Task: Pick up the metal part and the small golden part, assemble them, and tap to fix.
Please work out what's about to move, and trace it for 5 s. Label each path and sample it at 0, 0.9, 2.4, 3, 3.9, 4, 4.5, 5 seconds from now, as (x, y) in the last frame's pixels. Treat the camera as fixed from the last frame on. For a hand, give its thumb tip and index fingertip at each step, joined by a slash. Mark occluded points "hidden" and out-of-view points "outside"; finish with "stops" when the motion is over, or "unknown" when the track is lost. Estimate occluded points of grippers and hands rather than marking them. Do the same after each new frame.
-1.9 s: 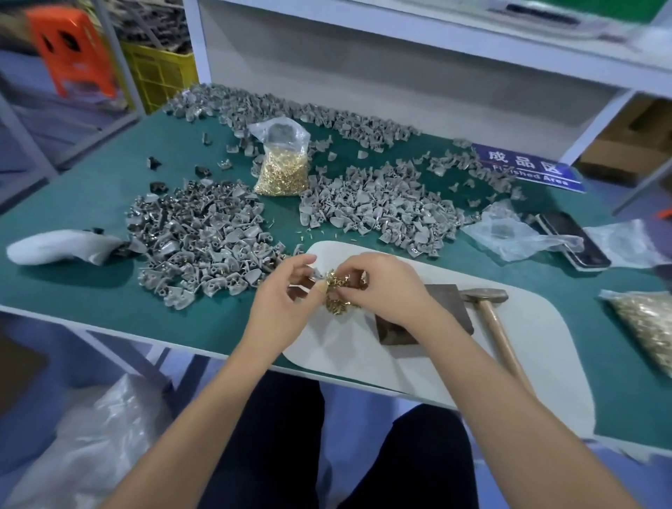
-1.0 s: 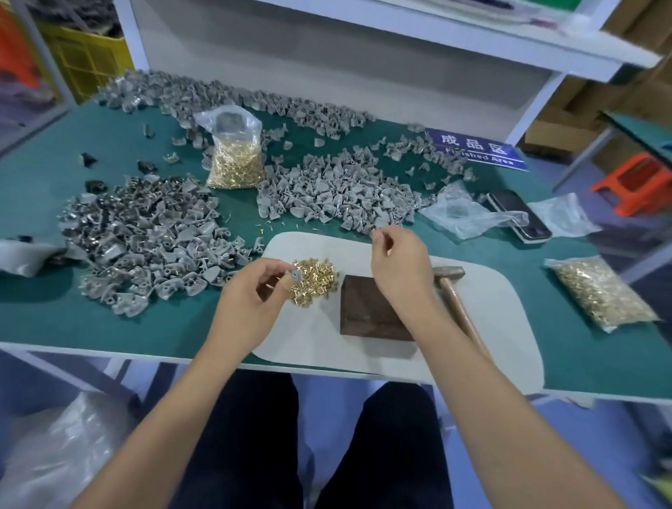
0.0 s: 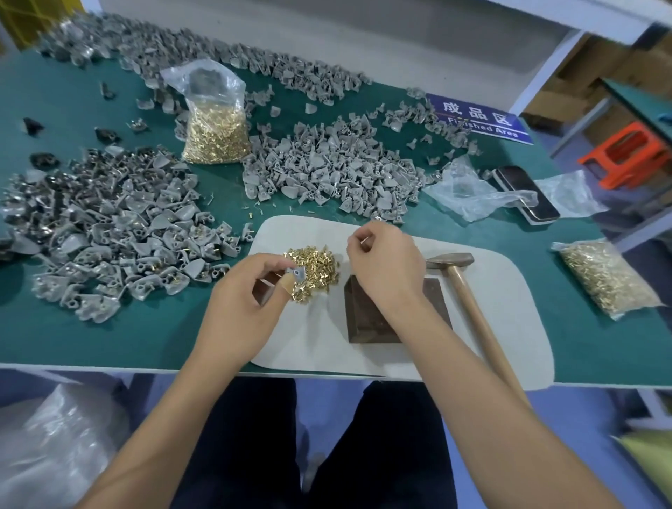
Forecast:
dark metal anvil block: (397, 310) (379, 274) (392, 278) stops
small gray metal part: (298, 274) (294, 270) (295, 269) (298, 267) (395, 283) stops
small golden pin: hidden hidden hidden (332, 254) (402, 274) (395, 278) (387, 276) (389, 276)
left hand: (290, 275)/(296, 269) (288, 271)/(290, 266) (289, 271)/(290, 266) (289, 270)/(296, 261) (389, 279)/(392, 274) stops
right hand: (356, 237)/(354, 243) (345, 212)/(341, 225) (330, 247)/(320, 246) (342, 242)/(337, 244) (407, 273)/(401, 267) (400, 278)/(396, 277) (391, 271)/(388, 274) (401, 283)/(390, 277)

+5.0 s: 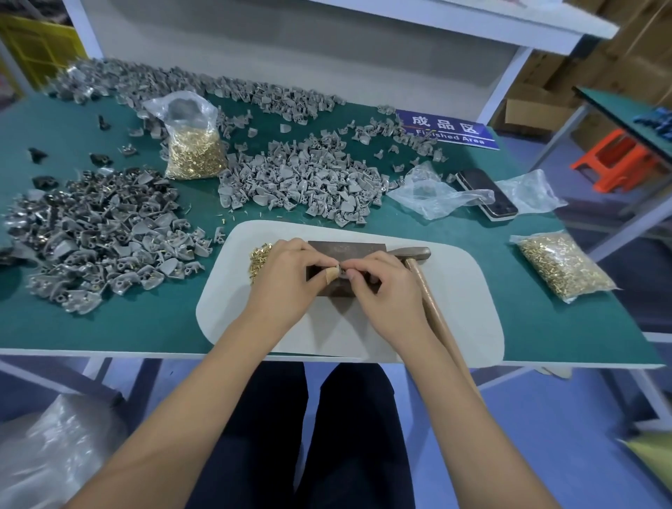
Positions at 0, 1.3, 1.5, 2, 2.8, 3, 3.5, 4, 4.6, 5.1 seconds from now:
left hand: (338, 269)/(342, 262) (325, 269)/(328, 262) stops
right hand: (352, 271)/(342, 267) (339, 261)/(336, 267) (338, 263)/(332, 263) (337, 262)/(335, 266) (343, 267)/(336, 265) (343, 269)/(338, 263) (337, 265)/(335, 263) stops

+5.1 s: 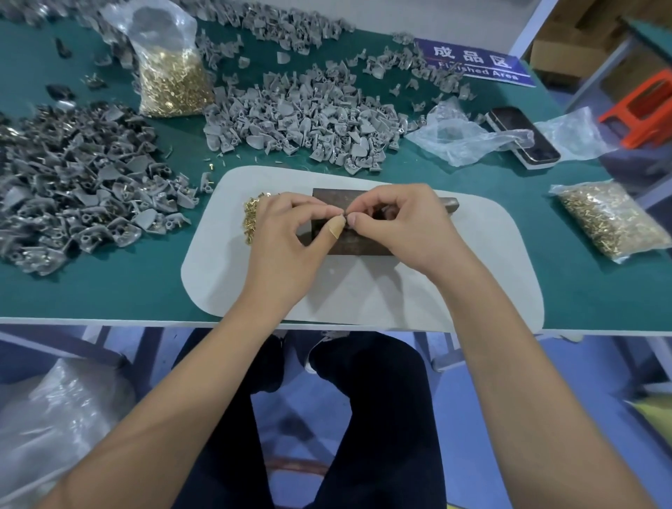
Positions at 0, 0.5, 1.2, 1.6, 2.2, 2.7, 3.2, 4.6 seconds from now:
wooden-handled hammer: (449, 206) (449, 206) (449, 206) (461, 263) (452, 233) (446, 246) (462, 261) (458, 236)
right hand: (349, 216)/(346, 215) (349, 213)/(346, 214) (356, 225)/(345, 211) (446, 249)/(461, 255) (446, 213)/(423, 214) (419, 216)/(411, 228) (402, 214)/(407, 231) (428, 187)/(413, 194)

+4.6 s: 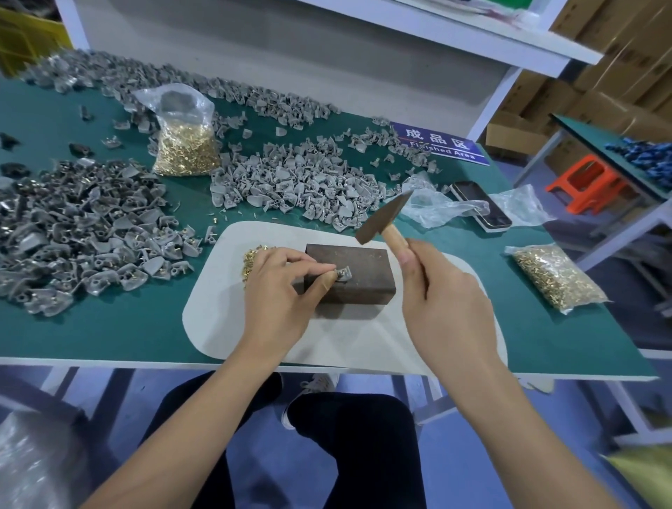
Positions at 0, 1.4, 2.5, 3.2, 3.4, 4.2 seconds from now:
wooden-handled hammer: (430, 289) (429, 325) (446, 324) (471, 347) (464, 346) (455, 340)
small gray metal part: (343, 274) (342, 278) (344, 277) (336, 272) (333, 267) (222, 245)
left hand: (334, 271)/(333, 266) (333, 273)/(334, 268) (335, 274)/(334, 268) (323, 266)/(327, 264) (321, 264)/(326, 266) (208, 244)/(207, 242)
right hand: (406, 249)/(393, 253) (386, 283)/(382, 280) (393, 273)/(388, 278) (439, 306)/(429, 277) (424, 288)/(421, 275) (252, 242)/(249, 246)

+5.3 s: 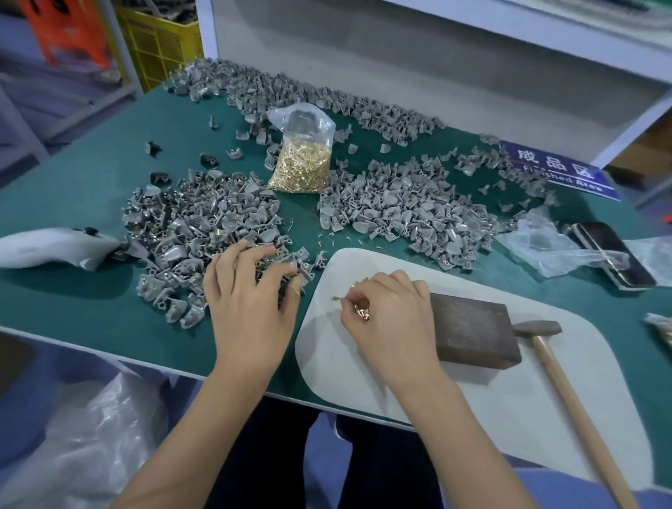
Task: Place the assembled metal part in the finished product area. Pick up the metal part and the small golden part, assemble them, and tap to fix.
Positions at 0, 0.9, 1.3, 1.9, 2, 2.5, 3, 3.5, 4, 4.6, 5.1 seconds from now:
small gray metal part: hidden hidden hidden hidden hidden hidden (416, 273) (439, 260) (464, 314) (457, 321) (462, 315)
left hand: (290, 277)/(286, 270) (358, 268)/(353, 265) (448, 247)/(440, 256) (451, 266)/(453, 259) (448, 266)/(448, 259) (457, 271)/(462, 274) (419, 280)/(430, 269) (443, 265)/(444, 264) (462, 317)/(472, 317) (445, 318)/(459, 304) (448, 313)/(456, 309)
right hand: (347, 300)/(352, 309) (408, 299)/(407, 292) (488, 306)/(493, 301) (494, 319)/(495, 313) (512, 316)/(508, 308) (525, 312)/(519, 307) (510, 311)/(501, 307) (505, 309)/(497, 307) (501, 316)/(507, 305) (519, 309)/(508, 329) (487, 324)/(486, 324)

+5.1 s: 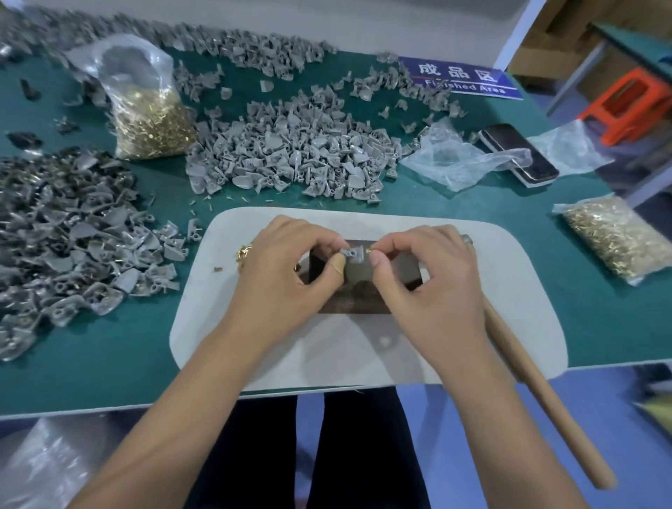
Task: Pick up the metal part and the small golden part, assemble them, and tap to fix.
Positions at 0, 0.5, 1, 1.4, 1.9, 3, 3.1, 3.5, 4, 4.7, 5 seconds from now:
wooden-handled hammer: (521, 360) (521, 360) (521, 360) (521, 360) (521, 360) (521, 360) (521, 360) (507, 336) (512, 297) (447, 307) (463, 307)
small gray metal part: (354, 254) (357, 266) (350, 266) (348, 266) (351, 267) (350, 269) (350, 269) (353, 262) (331, 247) (347, 256) (354, 262)
small golden pin: (369, 251) (361, 261) (357, 260) (354, 260) (350, 259) (349, 262) (350, 262) (352, 258) (350, 256) (348, 253) (353, 259)
left hand: (339, 256)/(346, 248) (343, 267)/(348, 258) (342, 264)/(343, 263) (345, 263)/(343, 268) (343, 264)/(346, 263) (347, 263)/(350, 258) (347, 265)/(351, 260) (345, 257)/(345, 256) (333, 246)/(327, 239) (330, 253)/(338, 242) (344, 261)/(350, 251)
right hand: (379, 256)/(377, 256) (369, 259)/(369, 262) (356, 265)/(357, 268) (358, 262)/(360, 270) (362, 268)/(359, 275) (356, 266)/(351, 272) (358, 267)/(350, 274) (434, 244)/(429, 245) (497, 259)/(481, 267) (431, 271)/(411, 297) (441, 263)/(419, 260)

